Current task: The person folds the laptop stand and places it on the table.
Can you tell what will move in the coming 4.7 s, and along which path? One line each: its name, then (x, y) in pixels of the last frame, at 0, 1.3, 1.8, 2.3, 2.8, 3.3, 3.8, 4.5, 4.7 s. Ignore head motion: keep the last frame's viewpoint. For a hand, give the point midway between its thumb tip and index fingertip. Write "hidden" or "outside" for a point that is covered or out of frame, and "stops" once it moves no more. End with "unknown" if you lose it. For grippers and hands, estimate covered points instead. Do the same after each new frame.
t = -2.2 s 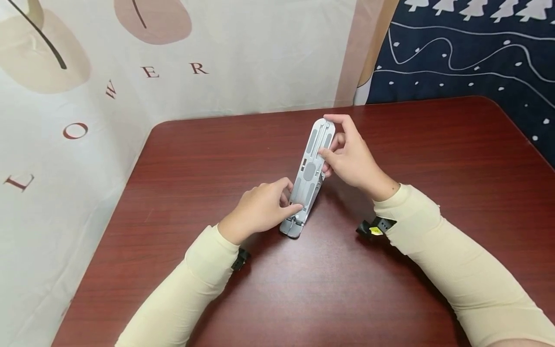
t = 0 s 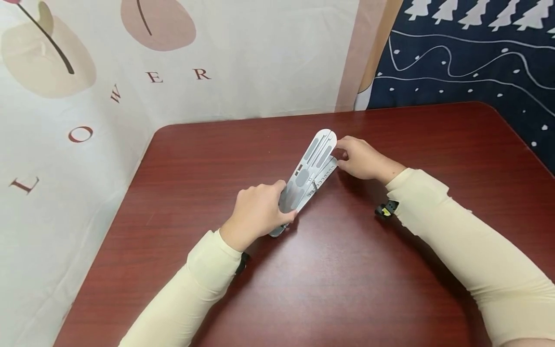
silver folding laptop stand: (304, 182) (304, 182) (307, 184) (313, 185) (316, 187) stops
left hand: (280, 206) (277, 206) (278, 205) (282, 203) (286, 201) (288, 204) (287, 202) (286, 193) (286, 191)
right hand: (328, 155) (325, 170) (329, 173) (340, 180) (347, 187) (349, 190) stops

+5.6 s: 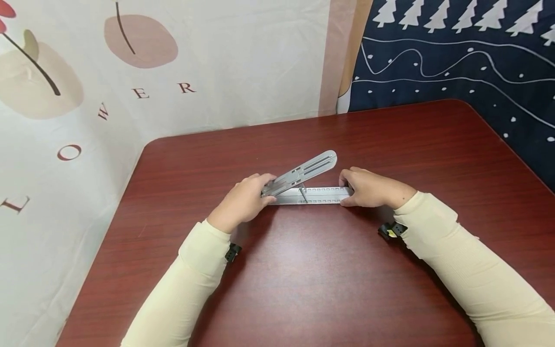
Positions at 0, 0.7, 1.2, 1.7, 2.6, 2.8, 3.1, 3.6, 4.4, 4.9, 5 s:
silver folding laptop stand: (301, 183) (302, 184) (302, 184) (303, 187) (304, 188) (305, 189) (305, 190) (306, 192) (307, 194) stops
left hand: (269, 189) (270, 184) (270, 181) (271, 180) (274, 177) (276, 176) (277, 175) (281, 174) (288, 174) (292, 175) (292, 175)
right hand: (336, 196) (336, 203) (336, 208) (334, 218) (332, 221) (331, 223) (329, 225) (328, 228) (326, 236) (323, 240) (323, 241)

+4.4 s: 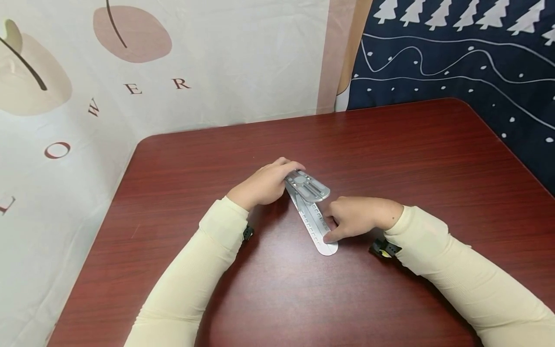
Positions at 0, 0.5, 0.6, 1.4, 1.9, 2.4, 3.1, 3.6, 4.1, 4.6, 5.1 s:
left hand: (286, 173) (290, 175) (290, 175) (293, 176) (292, 172) (276, 178) (281, 191) (284, 191) stops
right hand: (324, 238) (322, 241) (322, 242) (319, 247) (319, 246) (318, 227) (312, 189) (308, 189) (306, 190) (307, 187) (309, 185)

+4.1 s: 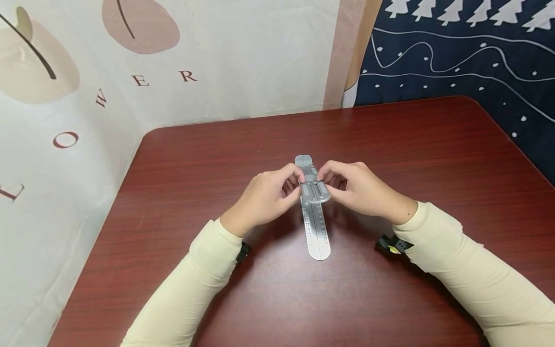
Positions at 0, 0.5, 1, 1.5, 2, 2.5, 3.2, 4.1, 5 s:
left hand: (292, 186) (292, 184) (293, 182) (292, 182) (293, 183) (293, 183) (294, 193) (294, 208) (294, 211)
right hand: (314, 185) (315, 183) (316, 181) (315, 181) (314, 182) (313, 182) (312, 192) (315, 205) (313, 210)

